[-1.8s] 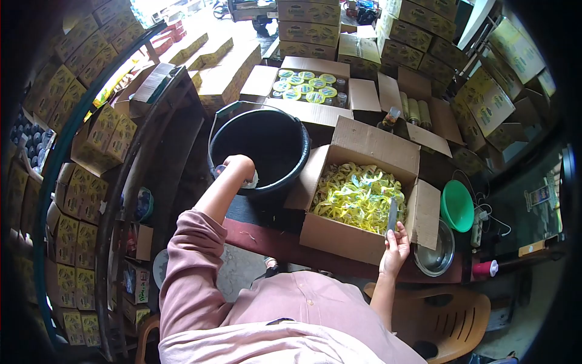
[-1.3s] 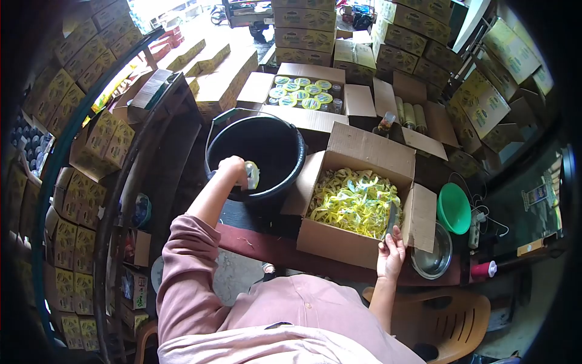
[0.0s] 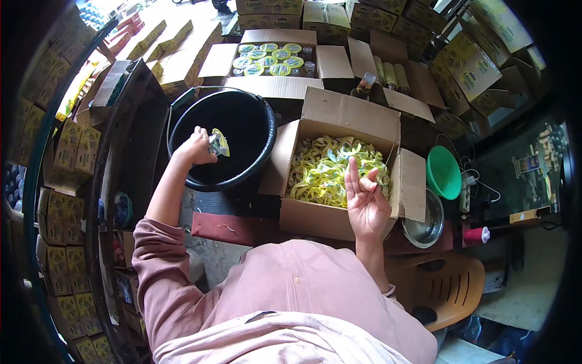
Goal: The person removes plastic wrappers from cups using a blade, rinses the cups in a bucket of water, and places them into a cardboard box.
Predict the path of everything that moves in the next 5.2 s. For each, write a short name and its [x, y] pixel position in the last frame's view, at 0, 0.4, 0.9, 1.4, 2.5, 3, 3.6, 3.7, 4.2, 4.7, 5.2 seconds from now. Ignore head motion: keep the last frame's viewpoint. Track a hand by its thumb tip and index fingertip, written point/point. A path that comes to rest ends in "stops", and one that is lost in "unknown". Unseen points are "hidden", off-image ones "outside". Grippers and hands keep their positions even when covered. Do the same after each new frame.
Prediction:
clear plastic cup with yellow rim: [215, 144] [220, 150] [219, 141] [220, 133] [309, 160] [308, 160] [293, 164] [284, 162] [275, 163] [279, 162] [281, 163]
small metal knife: [381, 176] [389, 168] [288, 157] [327, 142] [357, 155] [358, 155] [358, 160] [357, 160] [338, 144] [335, 144] [314, 157]
yellow printed film lid: [221, 142] [226, 150] [227, 138] [226, 129] [314, 136] [313, 135] [292, 134] [282, 132] [273, 134] [278, 134] [278, 135]
left hand: [212, 160]/[204, 135] [218, 166]/[211, 140] [221, 156]/[214, 135] [222, 145]/[214, 126] [307, 149]/[319, 147] [304, 146]/[319, 147] [284, 145]/[305, 145] [272, 142]/[295, 142] [266, 145]/[289, 148] [270, 143]/[292, 145] [271, 145]/[294, 150]
right hand: [378, 185]/[376, 168] [381, 184]/[382, 167] [293, 152]/[294, 142] [327, 156]/[328, 148] [355, 171]/[356, 160] [354, 173]/[356, 161] [355, 177]/[356, 168] [355, 176]/[356, 168] [334, 162]/[339, 149] [335, 161]/[336, 150] [318, 170]/[312, 156]

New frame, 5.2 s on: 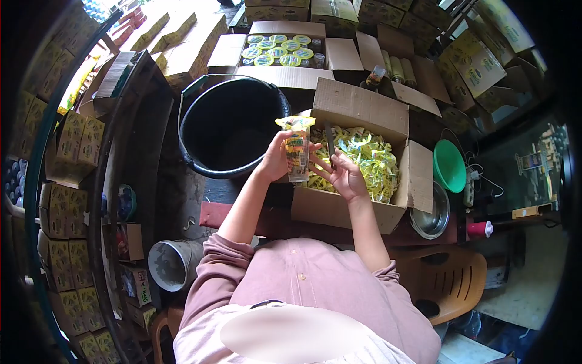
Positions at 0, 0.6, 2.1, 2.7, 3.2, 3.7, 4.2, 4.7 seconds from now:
clear plastic cup with yellow rim: [297, 149] [304, 160] [256, 157] [238, 131] [237, 128] [239, 128] [239, 128] [244, 129]
small metal knife: [330, 145] [350, 145] [332, 136] [262, 121] stops
yellow printed film lid: [296, 122] [307, 134] [256, 138] [242, 120] [245, 118] [248, 116] [248, 117] [254, 119]
left hand: [288, 131]/[310, 137] [298, 142]/[316, 149] [261, 162]/[258, 139] [250, 138]/[234, 113] [249, 138]/[232, 110] [251, 137]/[232, 108] [247, 139]/[230, 106] [256, 139]/[241, 108]
right hand: [334, 157]/[327, 144] [352, 160]/[351, 149] [334, 157]/[338, 139] [293, 128]/[279, 123] [285, 122]/[275, 118] [283, 127]/[276, 122] [285, 126]/[278, 120] [281, 129]/[271, 122]

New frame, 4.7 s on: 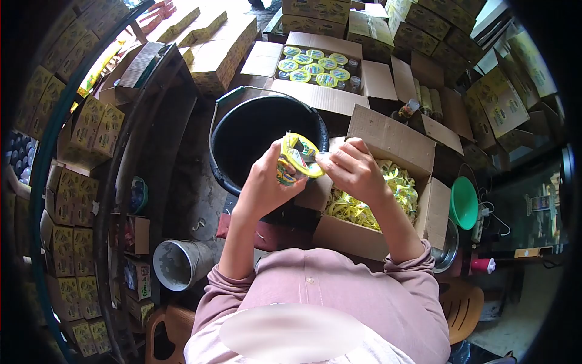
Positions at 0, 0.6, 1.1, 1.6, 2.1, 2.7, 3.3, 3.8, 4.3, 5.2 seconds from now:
clear plastic cup with yellow rim: [292, 164] [296, 170] [299, 173] [301, 181] [375, 199] [429, 221] [428, 209] [430, 212] [431, 215] [431, 221]
small metal knife: [315, 159] [330, 160] [328, 162] [332, 162] [398, 189] [449, 214] [449, 202] [451, 203] [454, 209] [451, 216]
yellow printed film lid: [303, 155] [307, 161] [309, 165] [313, 165] [383, 192] [434, 217] [432, 206] [433, 208] [436, 210] [437, 216]
left hand: [302, 175]/[292, 140] [308, 183]/[297, 152] [310, 191]/[309, 156] [311, 196]/[315, 164] [379, 218]/[381, 179] [426, 235]/[430, 202] [427, 225]/[423, 194] [432, 226]/[426, 197] [433, 231]/[432, 202] [433, 236]/[434, 207]
right hand: [329, 170]/[321, 162] [340, 175]/[336, 167] [340, 175]/[337, 168] [338, 174]/[335, 168] [404, 200]/[406, 196] [451, 223]/[452, 224] [450, 206]/[452, 209] [447, 207]/[449, 210] [451, 213]/[455, 206] [450, 214]/[458, 204]

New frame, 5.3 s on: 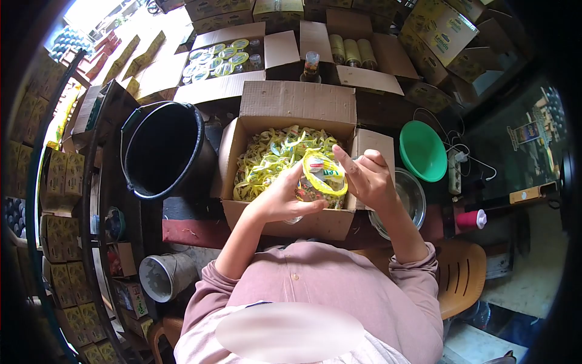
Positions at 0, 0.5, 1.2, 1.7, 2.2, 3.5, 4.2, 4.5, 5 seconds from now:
clear plastic cup with yellow rim: [315, 185] [308, 195] [315, 173] [316, 177] [309, 192] [307, 199] [316, 180] [314, 181] [307, 181]
small metal knife: [344, 167] [347, 162] [348, 150] [350, 152] [348, 153] [346, 147] [352, 145] [345, 150] [345, 156]
left hand: [325, 205]/[323, 165] [316, 215]/[323, 184] [320, 198]/[308, 151] [326, 199]/[318, 159] [317, 218]/[331, 188] [303, 212]/[326, 169] [327, 195]/[324, 161] [326, 205]/[330, 172] [320, 205]/[321, 158]
right hand: [347, 165]/[335, 147] [339, 172]/[331, 152] [339, 154]/[335, 136] [340, 161]/[333, 142] [336, 169]/[331, 147] [337, 157]/[332, 163] [343, 147]/[325, 146] [338, 156]/[326, 155] [346, 153]/[348, 162]

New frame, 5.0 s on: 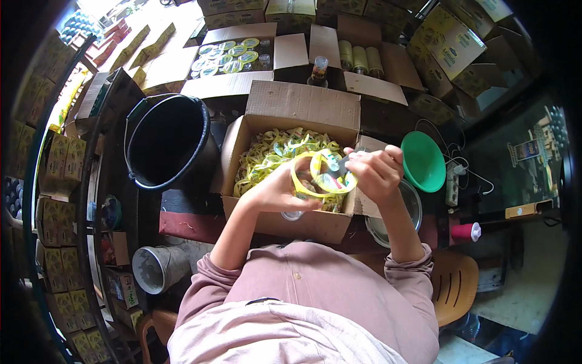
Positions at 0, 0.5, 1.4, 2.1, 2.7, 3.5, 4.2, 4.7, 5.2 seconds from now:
clear plastic cup with yellow rim: [309, 182] [265, 176] [252, 200] [255, 205] [228, 205] [185, 197] [192, 144] [182, 153] [186, 156]
small metal knife: [348, 161] [340, 191] [399, 210] [387, 221] [378, 217] [407, 181] [228, 142] [207, 157] [205, 148]
yellow printed film lid: [333, 172] [277, 143] hidden hidden hidden hidden hidden hidden hidden
left hand: [321, 206]/[325, 161] [276, 197]/[275, 161] [270, 219]/[260, 184] [273, 225]/[263, 188] [245, 222]/[235, 188] [202, 213]/[174, 174] [207, 166]/[181, 131] [206, 166]/[165, 137] [206, 172]/[167, 143]
right hand: [349, 158]/[351, 167] [360, 184]/[348, 156] [392, 212]/[394, 214] [383, 211]/[382, 208] [377, 200]/[379, 197] [400, 194]/[406, 187] [231, 155]/[230, 148] [208, 169]/[204, 166] [208, 159]/[201, 152]

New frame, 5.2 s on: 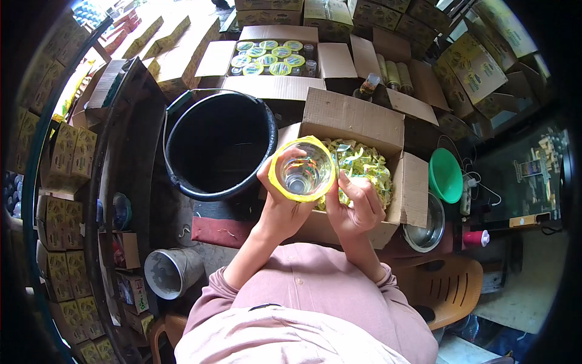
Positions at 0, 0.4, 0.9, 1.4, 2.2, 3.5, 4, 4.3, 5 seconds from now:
clear plastic cup with yellow rim: [302, 170] [302, 171] [312, 172] [311, 172] [315, 176] [319, 181] [319, 184] [325, 191] [323, 176]
small metal knife: [336, 167] [336, 167] [355, 171] [346, 174] [357, 165] [353, 171] [352, 175] [354, 177] [357, 180]
left hand: [319, 189]/[282, 154] [319, 190]/[284, 157] [325, 192]/[301, 149] [326, 192]/[296, 154] [324, 196]/[303, 160] [328, 203]/[312, 162] [328, 206]/[311, 161] [326, 213]/[320, 168] [331, 205]/[324, 154]
right hand: [334, 177]/[339, 172] [334, 179]/[340, 176] [347, 180]/[356, 181] [338, 184]/[345, 183] [349, 177]/[355, 175] [348, 183]/[355, 183] [349, 186]/[355, 184] [352, 186]/[357, 182] [350, 191]/[357, 192]

